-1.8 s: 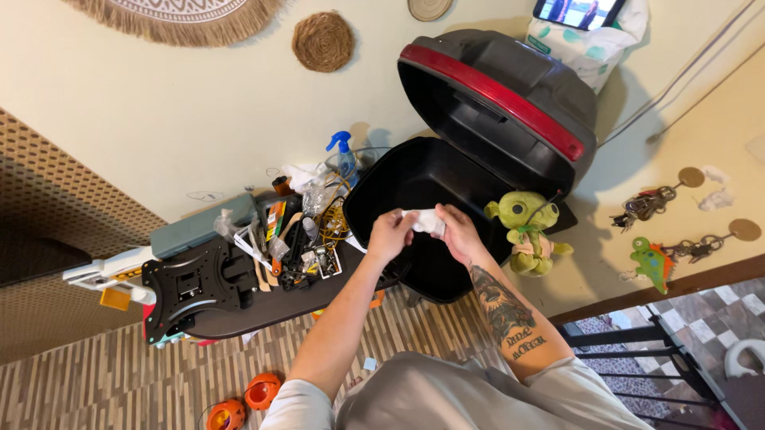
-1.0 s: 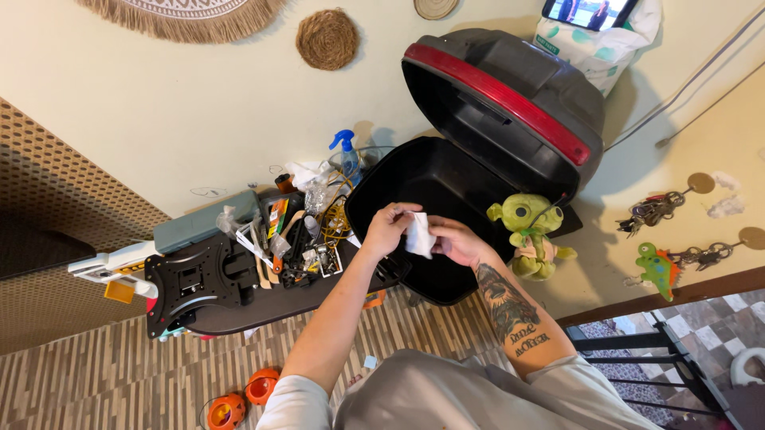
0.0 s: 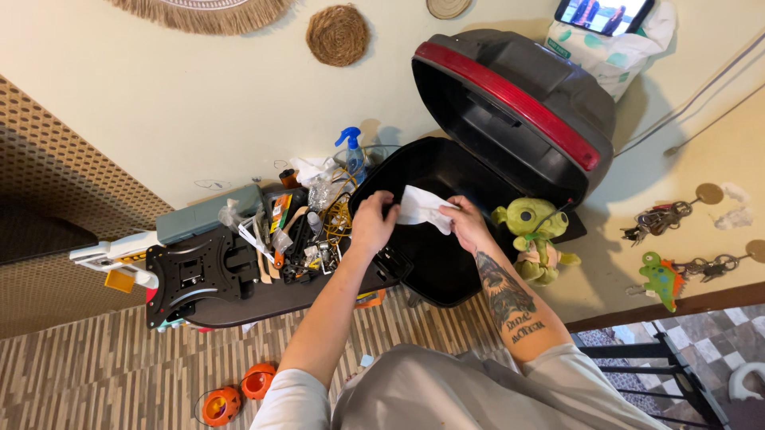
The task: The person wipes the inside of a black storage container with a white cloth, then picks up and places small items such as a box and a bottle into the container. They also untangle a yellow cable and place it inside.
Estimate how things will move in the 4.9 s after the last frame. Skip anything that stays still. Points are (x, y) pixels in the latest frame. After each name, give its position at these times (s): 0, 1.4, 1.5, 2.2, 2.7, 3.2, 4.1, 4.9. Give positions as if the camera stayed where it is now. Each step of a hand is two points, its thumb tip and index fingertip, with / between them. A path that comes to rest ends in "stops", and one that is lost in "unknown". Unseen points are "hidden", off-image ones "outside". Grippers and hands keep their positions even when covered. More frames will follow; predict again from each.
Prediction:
white cloth: (424, 209) (401, 211) (398, 210) (412, 201) (429, 188) (426, 194) (495, 229) (450, 267)
left hand: (397, 208)/(389, 197) (402, 223)/(371, 195) (402, 223)/(371, 195) (401, 223)/(372, 198) (402, 222)/(371, 197) (404, 223)/(371, 197) (397, 224)/(366, 198) (396, 222)/(370, 196)
right hand: (441, 207)/(444, 203) (401, 212)/(398, 208) (396, 217)/(396, 204) (394, 221)/(398, 199) (415, 206)/(427, 183) (405, 209)/(412, 191) (483, 247)/(490, 237) (423, 284)/(425, 283)

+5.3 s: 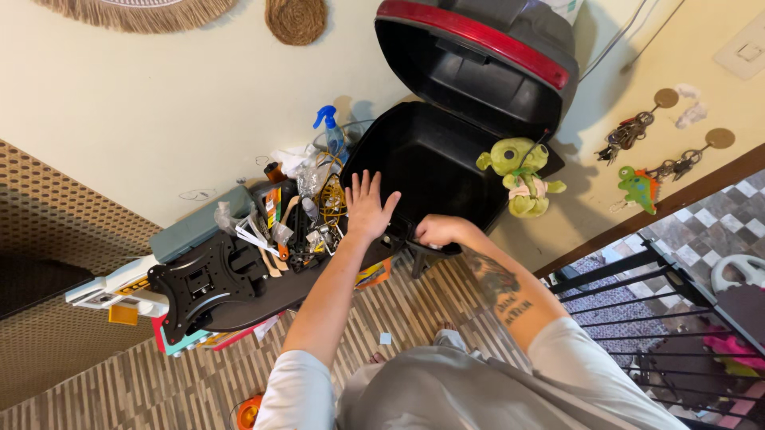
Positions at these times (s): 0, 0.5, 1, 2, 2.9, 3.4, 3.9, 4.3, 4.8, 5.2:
white cloth: (433, 245) (428, 219) (419, 198) (466, 139) (447, 158) (419, 147) (409, 150) (397, 173) (378, 210) (390, 198)
left hand: (397, 194)/(375, 171) (419, 215)/(418, 208) (409, 205)/(408, 201) (397, 179)/(390, 173) (406, 174)/(367, 155) (405, 173)/(367, 155) (397, 171)/(365, 156) (384, 175)/(357, 162) (357, 168)/(347, 154) (379, 199)/(376, 188)
right hand: (421, 243)/(419, 243) (433, 212)/(422, 209) (430, 190)/(428, 191) (463, 151)/(469, 142) (455, 139)/(445, 142) (426, 133)/(416, 136) (405, 161)/(410, 147) (368, 192)/(369, 195) (366, 197)/(356, 196) (398, 189)/(389, 182)

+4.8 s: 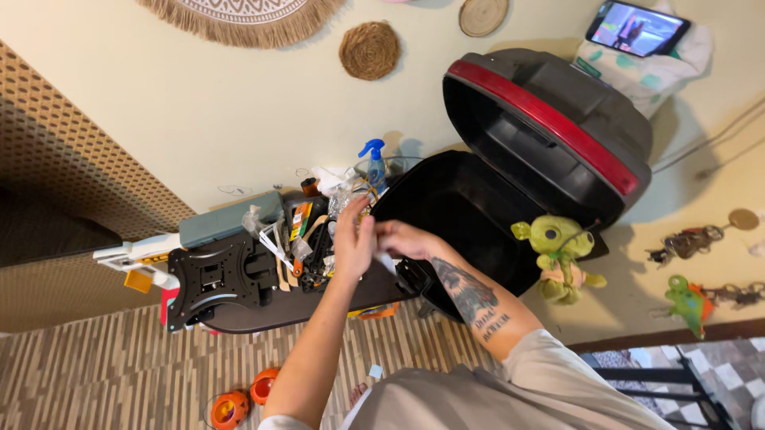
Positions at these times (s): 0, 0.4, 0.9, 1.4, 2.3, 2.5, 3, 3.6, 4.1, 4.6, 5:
white cloth: (385, 258) (397, 255) (403, 268) (435, 241) (455, 228) (452, 230) (451, 230) (416, 217) (354, 228) (346, 234) (366, 224)
left hand: (370, 219)/(366, 201) (385, 253)/(387, 240) (393, 262)/(385, 260) (391, 231)/(389, 237) (437, 249)/(417, 219) (438, 248)/(417, 217) (437, 250)/(418, 222) (352, 232)/(349, 223) (285, 239)/(280, 235) (287, 244)/(280, 235) (303, 232)/(296, 221)
right hand: (377, 242)/(367, 238) (407, 248)/(400, 238) (419, 265)/(417, 264) (452, 237)/(450, 234) (469, 221)/(465, 221) (465, 221)/(462, 222) (465, 223)/(461, 222) (430, 213)/(429, 209) (360, 226)/(361, 224) (350, 233)/(355, 229) (372, 221)/(373, 220)

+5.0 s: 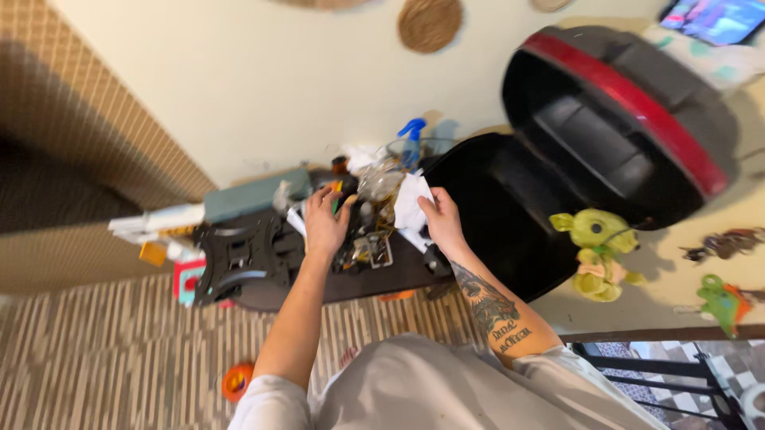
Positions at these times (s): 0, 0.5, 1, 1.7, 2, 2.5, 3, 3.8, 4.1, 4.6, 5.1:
white cloth: (412, 202) (485, 166) (559, 129) outside outside hidden hidden outside (698, 300) outside (581, 217)
left hand: (346, 206)/(339, 195) (459, 182)/(457, 143) (545, 129)/(553, 80) outside outside unknown
right hand: (420, 199)/(419, 198) (493, 166)/(494, 162) (574, 111)/(578, 100) outside outside unknown

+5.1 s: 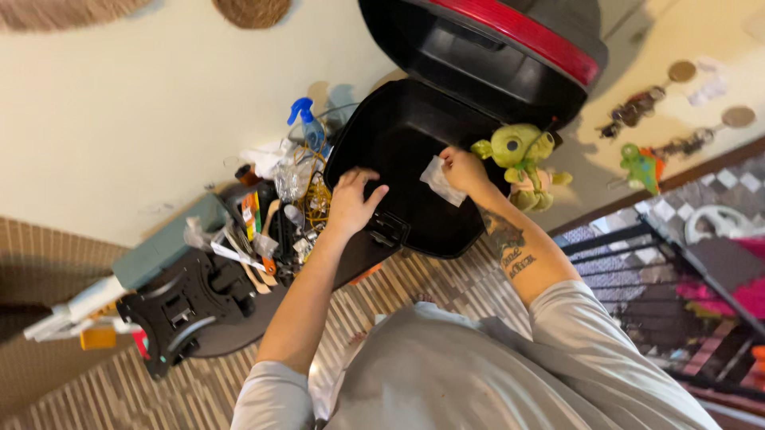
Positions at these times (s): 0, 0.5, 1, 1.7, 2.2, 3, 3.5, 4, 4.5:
white cloth: (441, 180) (439, 197) (396, 174) (337, 184) (303, 195) (289, 203) stops
left hand: (384, 189)/(373, 176) (372, 188)/(345, 167) (373, 192)/(345, 171) (257, 211)/(248, 199) (227, 225)/(219, 216) (246, 234)/(244, 232) (242, 228)/(236, 225) (195, 254)/(184, 250) (206, 252)/(187, 246)
right hand: (443, 163)/(440, 157) (434, 186)/(433, 192) (382, 171)/(380, 171) (337, 172)/(342, 169) (305, 192)/(305, 179) (296, 208)/(291, 197) stops

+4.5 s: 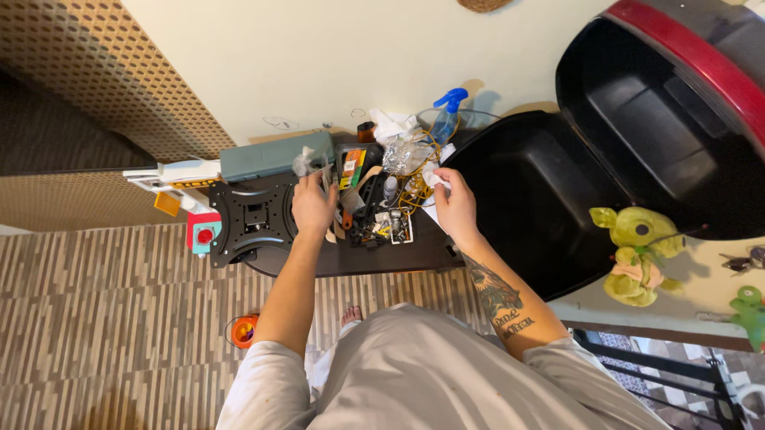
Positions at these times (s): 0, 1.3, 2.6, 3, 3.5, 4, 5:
white cloth: (433, 177) (433, 178) (478, 174) (486, 178) (479, 184) (479, 187) (474, 180)
small orange, yellow and green box: (351, 167) (356, 160) (446, 159) (452, 175) (459, 195) (463, 192) (453, 164)
left hand: (335, 186)/(321, 174) (379, 173)/(349, 159) (448, 179)/(432, 132) (470, 206)/(459, 179) (457, 191)/(458, 186) (462, 194)/(464, 183) (449, 173)/(455, 158)
right hand: (438, 184)/(438, 172) (439, 185)/(438, 174) (489, 165)/(491, 157) (477, 192)/(475, 184) (474, 194)/(480, 188) (472, 187)/(479, 182) (467, 189)/(470, 184)

